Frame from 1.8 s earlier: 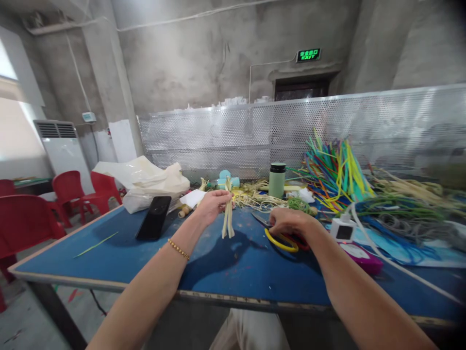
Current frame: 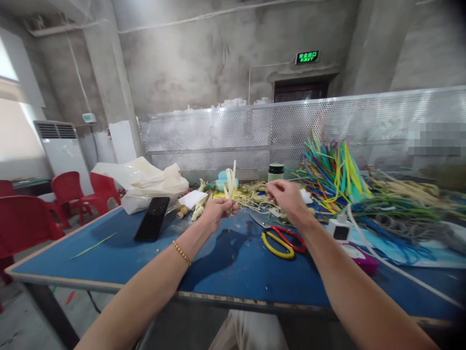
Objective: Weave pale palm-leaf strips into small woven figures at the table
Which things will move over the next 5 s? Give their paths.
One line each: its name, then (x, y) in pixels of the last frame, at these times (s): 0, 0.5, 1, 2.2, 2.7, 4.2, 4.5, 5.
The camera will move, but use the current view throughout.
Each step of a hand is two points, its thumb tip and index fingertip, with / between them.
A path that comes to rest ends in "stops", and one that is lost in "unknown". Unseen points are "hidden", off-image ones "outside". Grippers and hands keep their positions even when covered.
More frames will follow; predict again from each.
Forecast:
pale palm-leaf strip weaving: (231, 194) (241, 196) (245, 197) (244, 197) (245, 198) (241, 199) (240, 199) (236, 198)
left hand: (237, 202)/(235, 205) (247, 209)/(244, 213) (247, 208)/(247, 211) (246, 206)/(246, 210) (247, 207)/(247, 211) (245, 204)/(244, 209) (244, 203)/(242, 208) (240, 199)/(237, 205)
right hand: (266, 184)/(265, 188) (246, 200)/(246, 204) (243, 199)/(246, 206) (250, 196)/(251, 198) (246, 197)/(248, 199) (244, 200)/(245, 200) (243, 203)/(242, 205) (240, 204)/(234, 204)

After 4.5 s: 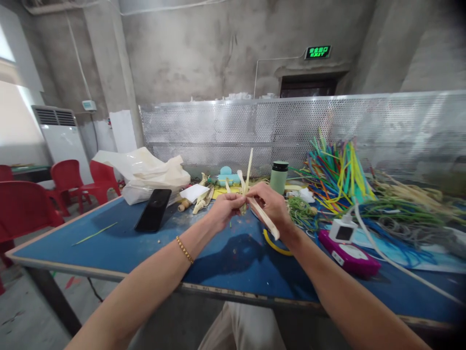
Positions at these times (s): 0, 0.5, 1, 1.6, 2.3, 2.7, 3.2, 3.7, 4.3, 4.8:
pale palm-leaf strip weaving: (245, 194) (242, 194) (241, 193) (246, 195) (248, 197) (249, 198) (246, 198) (250, 198) (251, 200) (245, 206)
left hand: (250, 199)/(247, 204) (246, 195)/(242, 200) (243, 195)/(242, 200) (247, 198)/(245, 205) (249, 199)/(244, 207) (247, 202)/(247, 208) (246, 198)/(244, 203) (252, 201)/(248, 208) (251, 204)/(248, 209) (243, 208)/(242, 214)
right hand: (248, 198)/(247, 200) (246, 200)/(240, 200) (258, 194)/(249, 192) (250, 195)/(249, 197) (251, 196)/(254, 205) (250, 197)/(250, 196) (252, 201)/(248, 198) (251, 196)/(248, 203) (253, 199)/(254, 203) (248, 205)/(248, 208)

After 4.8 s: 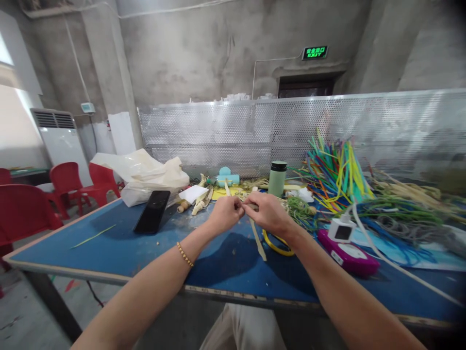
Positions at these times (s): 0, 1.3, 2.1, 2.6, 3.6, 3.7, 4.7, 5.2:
left hand: (242, 209)/(241, 214) (254, 208)/(250, 210) (243, 197)/(241, 197) (249, 201)/(245, 201) (248, 198)/(244, 201) (249, 198)/(245, 201) (252, 203)/(252, 205) (251, 206)/(248, 204)
right hand: (247, 206)/(246, 209) (249, 196)/(256, 206) (252, 192)/(254, 201) (245, 200)/(249, 206) (238, 203)/(241, 212) (237, 203)/(241, 213) (251, 196)/(253, 199) (249, 196)/(253, 201)

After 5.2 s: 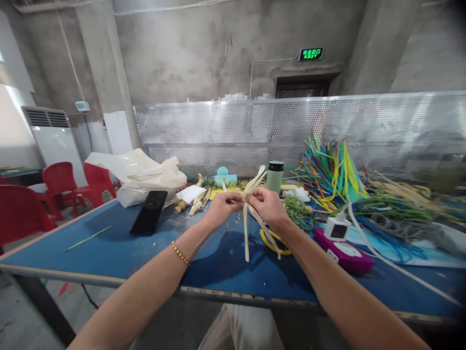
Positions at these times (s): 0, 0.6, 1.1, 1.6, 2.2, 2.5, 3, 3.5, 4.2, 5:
pale palm-leaf strip weaving: (246, 201) (244, 202) (244, 199) (243, 195) (240, 196) (239, 198) (248, 204) (251, 210) (252, 211) (243, 204)
left hand: (248, 206)/(246, 204) (248, 212)/(248, 206) (245, 201)/(243, 204) (248, 200)/(244, 205) (245, 197)/(238, 206) (240, 198)/(235, 207) (251, 205)/(241, 214) (254, 212)/(243, 219) (255, 218)/(246, 223) (250, 205)/(241, 211)
right hand: (247, 196)/(251, 201) (250, 194)/(251, 198) (248, 194)/(252, 199) (249, 196)/(254, 202) (241, 199)/(248, 204) (239, 199)/(246, 208) (257, 186)/(259, 192) (269, 181)/(275, 183) (259, 185)/(260, 194) (264, 177)/(261, 185)

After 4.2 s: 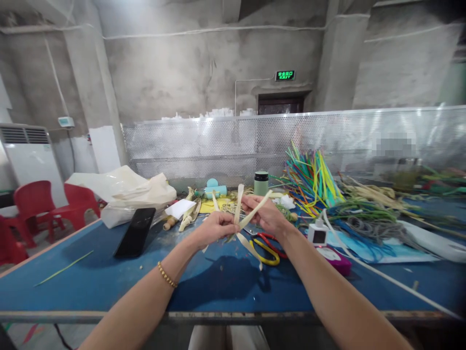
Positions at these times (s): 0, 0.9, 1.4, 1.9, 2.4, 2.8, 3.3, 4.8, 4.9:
pale palm-leaf strip weaving: (238, 223) (230, 217) (222, 210) (204, 206) (201, 208) (201, 208) (202, 212) (215, 204) (211, 204)
left hand: (241, 230)/(233, 236) (236, 217)/(227, 224) (225, 205)/(220, 216) (206, 196)/(205, 202) (204, 196)/(202, 202) (202, 196)/(200, 202) (205, 202)/(206, 203) (224, 209)/(225, 214) (223, 208)/(222, 213)
right hand: (242, 197)/(245, 206) (247, 189)/(245, 196) (227, 218)/(233, 223) (229, 226)/(228, 229) (228, 220)/(229, 222) (230, 215)/(236, 222) (238, 206)/(243, 213) (248, 197)/(251, 203) (248, 199)/(250, 205)

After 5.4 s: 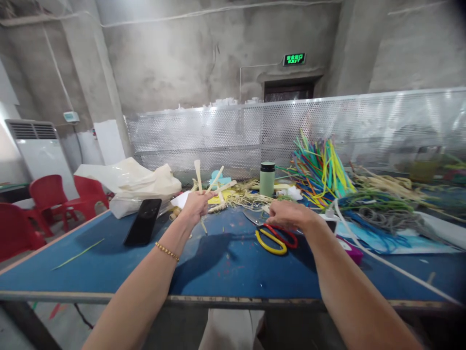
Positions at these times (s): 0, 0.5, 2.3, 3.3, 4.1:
scissors with yellow and red handles: (272, 235) (270, 234) hidden (255, 201) (265, 221)
right hand: (267, 224)/(277, 225) (267, 234)/(266, 231) unknown

